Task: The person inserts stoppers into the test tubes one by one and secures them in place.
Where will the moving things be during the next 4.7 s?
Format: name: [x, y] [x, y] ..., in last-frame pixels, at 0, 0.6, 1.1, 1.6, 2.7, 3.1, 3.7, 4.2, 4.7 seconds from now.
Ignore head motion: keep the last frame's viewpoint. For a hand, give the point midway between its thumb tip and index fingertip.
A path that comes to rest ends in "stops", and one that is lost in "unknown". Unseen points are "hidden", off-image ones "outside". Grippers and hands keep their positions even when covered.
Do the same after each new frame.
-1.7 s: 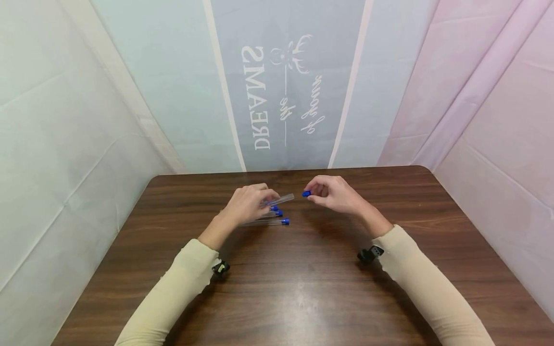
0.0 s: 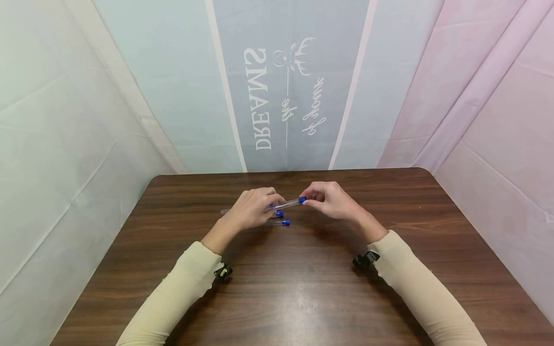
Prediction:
right hand: [307, 202] [306, 203] [306, 202] [305, 199] [316, 195] [313, 200] [312, 202] stops

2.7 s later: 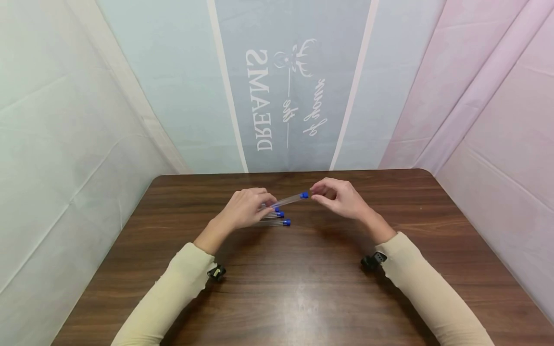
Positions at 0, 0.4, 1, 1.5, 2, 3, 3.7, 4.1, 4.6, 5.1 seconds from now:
blue stopper: [306, 195] [306, 198] [307, 199] [307, 200] [306, 201] [306, 198] [303, 205] stops
right hand: [317, 196] [314, 200] [313, 203] [312, 203] [312, 206] [310, 201] [311, 206] [312, 209] stops

